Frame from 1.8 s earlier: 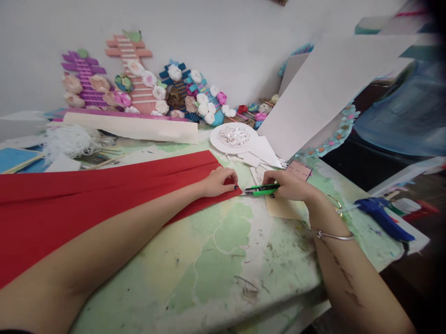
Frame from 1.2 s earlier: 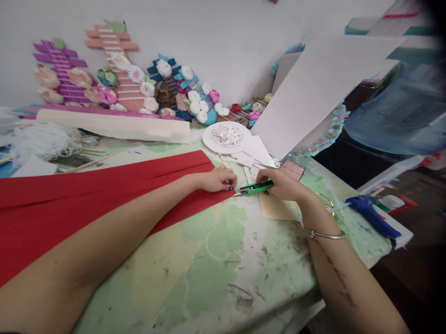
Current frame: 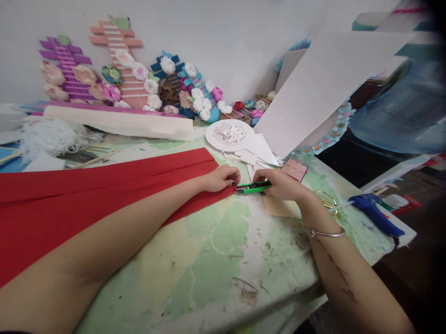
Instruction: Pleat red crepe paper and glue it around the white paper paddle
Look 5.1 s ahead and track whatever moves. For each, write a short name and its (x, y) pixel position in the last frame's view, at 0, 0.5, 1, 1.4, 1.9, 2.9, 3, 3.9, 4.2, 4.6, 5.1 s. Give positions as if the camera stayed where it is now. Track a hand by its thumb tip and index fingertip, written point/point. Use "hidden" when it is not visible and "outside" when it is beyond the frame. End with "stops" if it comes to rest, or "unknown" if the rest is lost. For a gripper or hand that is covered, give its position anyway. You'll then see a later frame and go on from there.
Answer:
green and black utility knife: (256, 187) (259, 188) (258, 187) (255, 187) (256, 188) (253, 188) (251, 188) (250, 190) (250, 189) (246, 193) (245, 191)
right hand: (270, 190)/(258, 186) (274, 191)/(262, 187) (275, 190)/(261, 187) (270, 190)/(256, 186) (272, 190)/(257, 187) (269, 188)/(254, 187) (267, 190)/(251, 188) (268, 192)/(251, 190) (266, 191)/(250, 189) (260, 196)/(245, 193) (260, 194)/(244, 191)

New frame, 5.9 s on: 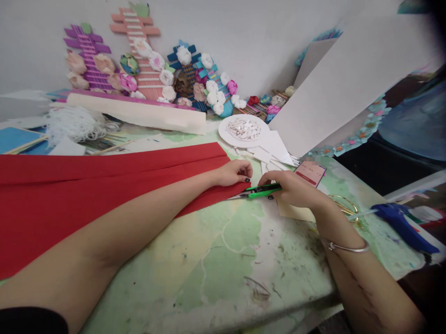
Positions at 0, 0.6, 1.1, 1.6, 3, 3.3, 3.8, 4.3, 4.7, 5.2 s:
green and black utility knife: (261, 191) (264, 191) (265, 191) (266, 191) (259, 191) (257, 191) (252, 191) (256, 191) (255, 190) (251, 189)
left hand: (248, 180)/(249, 177) (238, 177)/(236, 181) (213, 205)/(226, 208) (203, 208)/(218, 212) (248, 174)/(249, 182) (246, 181)/(242, 182) stops
right hand: (281, 194)/(261, 191) (283, 193)/(266, 192) (285, 194)/(269, 193) (286, 195)/(270, 193) (275, 194)/(257, 190) (271, 194)/(255, 189) (265, 194)/(250, 191) (272, 195)/(257, 192) (269, 194)/(253, 188) (265, 193)/(249, 187)

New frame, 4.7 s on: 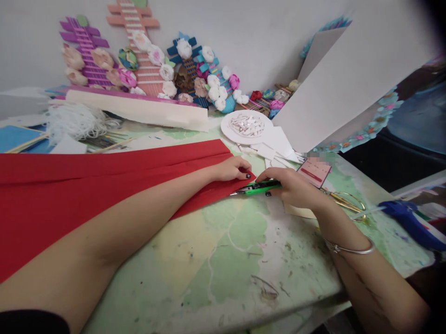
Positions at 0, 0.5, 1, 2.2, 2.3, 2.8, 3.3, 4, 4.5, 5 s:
green and black utility knife: (260, 187) (257, 187) (253, 189) (259, 191) (259, 192) (252, 194) stops
right hand: (275, 191)/(258, 186) (271, 190)/(254, 185) (266, 193)/(249, 188) (271, 195)/(255, 191) (271, 194)/(254, 190) (264, 198)/(245, 193) (264, 198)/(245, 194) (258, 200)/(241, 197) (260, 199)/(241, 194) (261, 197)/(242, 193)

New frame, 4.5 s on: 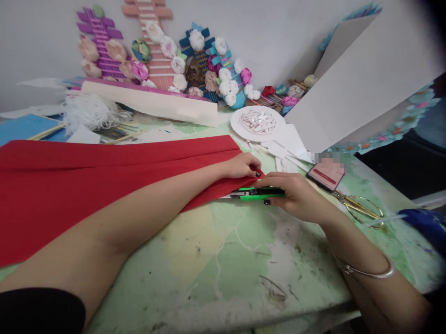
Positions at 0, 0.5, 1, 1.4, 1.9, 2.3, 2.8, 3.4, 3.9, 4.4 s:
green and black utility knife: (259, 193) (259, 193) (252, 195) (253, 195) (259, 193) (270, 185) (272, 180) (264, 182) (270, 184) (269, 183)
left hand: (256, 176)/(256, 176) (256, 177)/(255, 176) (255, 176)/(255, 176) (255, 177)/(255, 176) (256, 176)/(256, 176) (263, 173)/(263, 174) (267, 161)/(269, 163) stops
right hand: (271, 198)/(251, 192) (271, 196)/(252, 191) (265, 200)/(247, 196) (270, 200)/(250, 196) (272, 197)/(252, 190) (284, 189)/(265, 183) (288, 182)/(269, 175) (278, 185)/(260, 179) (283, 186)/(268, 182) (280, 185)/(264, 179)

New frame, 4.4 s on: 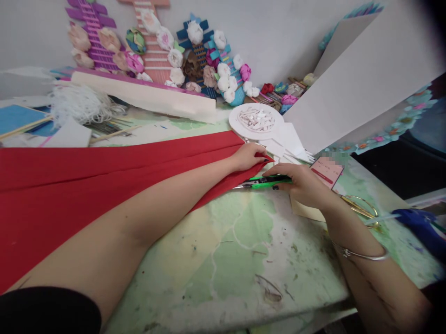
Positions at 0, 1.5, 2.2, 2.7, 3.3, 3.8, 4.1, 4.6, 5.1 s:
green and black utility knife: (266, 182) (263, 183) (260, 181) (253, 184) (260, 183) (255, 184) (257, 183) (250, 186) (258, 185)
right hand: (278, 184)/(262, 178) (276, 185)/(258, 180) (274, 182)/(255, 177) (266, 183)/(247, 180) (273, 184)/(256, 180) (270, 184)/(251, 180) (271, 183)/(253, 179) (266, 186)/(247, 181) (271, 186)/(253, 182)

